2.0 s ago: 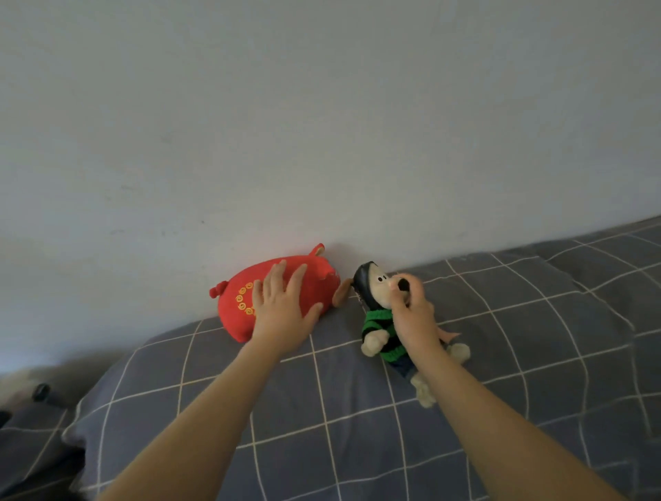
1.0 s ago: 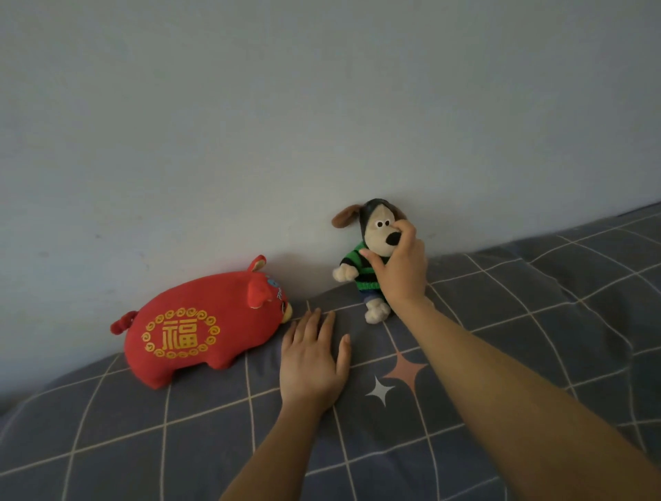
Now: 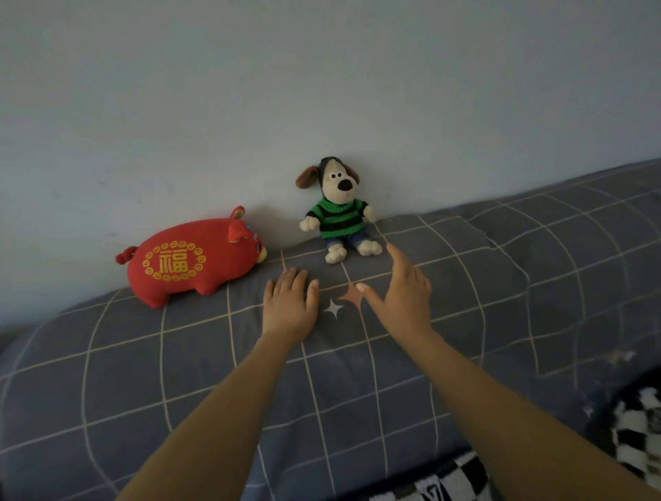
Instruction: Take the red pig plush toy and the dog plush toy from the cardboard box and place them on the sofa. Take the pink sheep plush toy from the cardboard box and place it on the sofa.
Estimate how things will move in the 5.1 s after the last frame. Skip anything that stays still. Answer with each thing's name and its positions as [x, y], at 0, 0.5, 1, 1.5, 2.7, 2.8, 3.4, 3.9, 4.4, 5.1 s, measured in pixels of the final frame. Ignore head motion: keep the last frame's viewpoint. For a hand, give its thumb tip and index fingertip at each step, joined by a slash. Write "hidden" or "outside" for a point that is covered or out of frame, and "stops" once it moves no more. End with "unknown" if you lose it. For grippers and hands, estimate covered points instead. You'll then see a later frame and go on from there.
pink sheep plush toy: hidden hidden outside outside hidden outside outside [575, 223] [504, 171] [494, 171]
left hand: [314, 283]/[306, 270] outside unknown
right hand: [359, 283]/[391, 245] outside unknown

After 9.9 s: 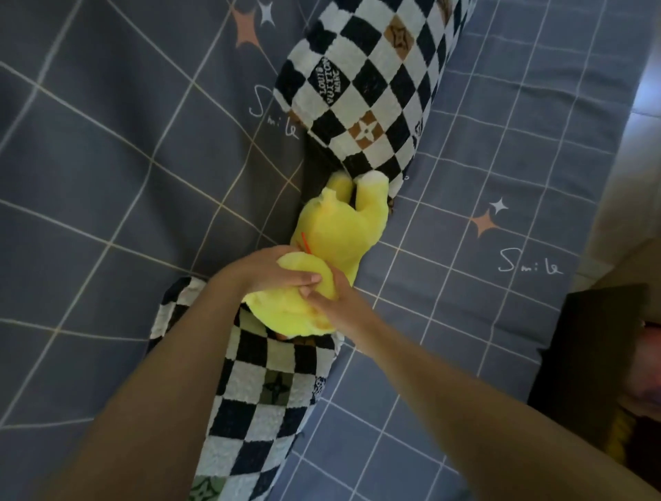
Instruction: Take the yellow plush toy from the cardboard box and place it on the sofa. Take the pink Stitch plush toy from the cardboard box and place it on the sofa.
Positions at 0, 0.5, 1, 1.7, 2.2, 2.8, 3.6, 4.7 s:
yellow animal plush toy: [320, 258] [318, 264] [323, 259] [306, 258] stops
pink Stitch plush toy: [644, 372] [644, 372] [644, 372] [644, 372] [644, 372] [653, 348] outside hidden
left hand: [323, 277]/[310, 257] [315, 265]/[301, 256] [336, 246]/[323, 237] outside outside outside/[627, 341] outside unknown
right hand: [300, 281]/[319, 257] [305, 278]/[316, 268] [336, 280]/[344, 268] outside outside outside outside unknown

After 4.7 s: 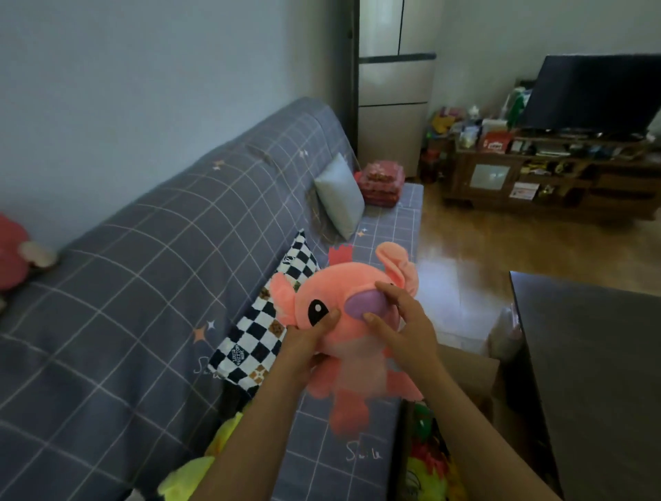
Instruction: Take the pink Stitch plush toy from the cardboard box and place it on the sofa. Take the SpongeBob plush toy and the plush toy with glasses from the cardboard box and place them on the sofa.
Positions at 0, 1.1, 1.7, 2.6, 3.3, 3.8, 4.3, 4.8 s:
pink Stitch plush toy: [351, 325] [185, 206] [110, 184] [107, 190] [101, 189] [101, 189] hidden hidden
left hand: [339, 312]/[330, 305] [194, 175]/[168, 188] [140, 172]/[102, 180] [140, 166]/[107, 188] [159, 188]/[126, 202] [290, 262]/[286, 268] [400, 322]/[399, 327] [442, 369]/[441, 373]
right hand: [363, 315]/[374, 282] [203, 171]/[204, 174] [156, 169]/[153, 166] [166, 170]/[168, 165] [188, 183]/[196, 175] [308, 277]/[309, 274] [414, 332]/[420, 334] [447, 384]/[453, 388]

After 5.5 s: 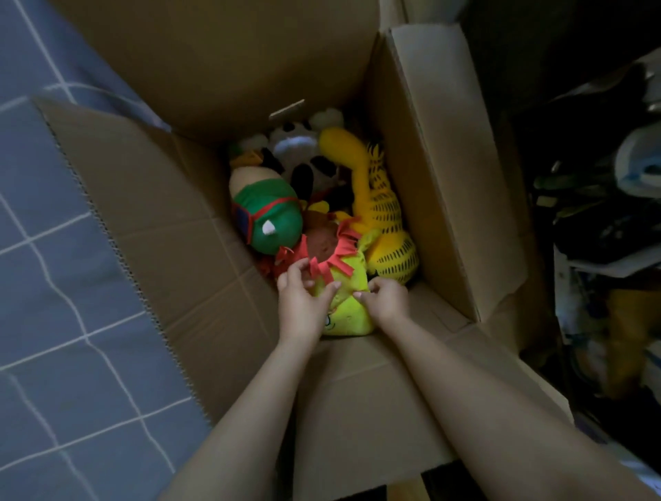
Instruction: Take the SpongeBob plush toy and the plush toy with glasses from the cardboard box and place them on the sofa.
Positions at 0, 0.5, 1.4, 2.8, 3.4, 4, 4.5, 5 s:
SpongeBob plush toy with red skirt: [339, 284] [381, 275] [357, 246] [391, 216] [512, 265] hidden hidden hidden
plush toy with green hat and red glasses: [265, 209] [265, 209] [265, 209] [285, 217] [97, 230] hidden hidden hidden
left hand: [340, 281]/[310, 256] [356, 296]/[378, 195] [316, 229]/[325, 219] [294, 233]/[297, 187] [59, 325]/[149, 101] unknown
right hand: [354, 292]/[369, 298] [373, 255]/[380, 245] [384, 221]/[400, 205] [381, 196]/[433, 158] [476, 165]/outside unknown

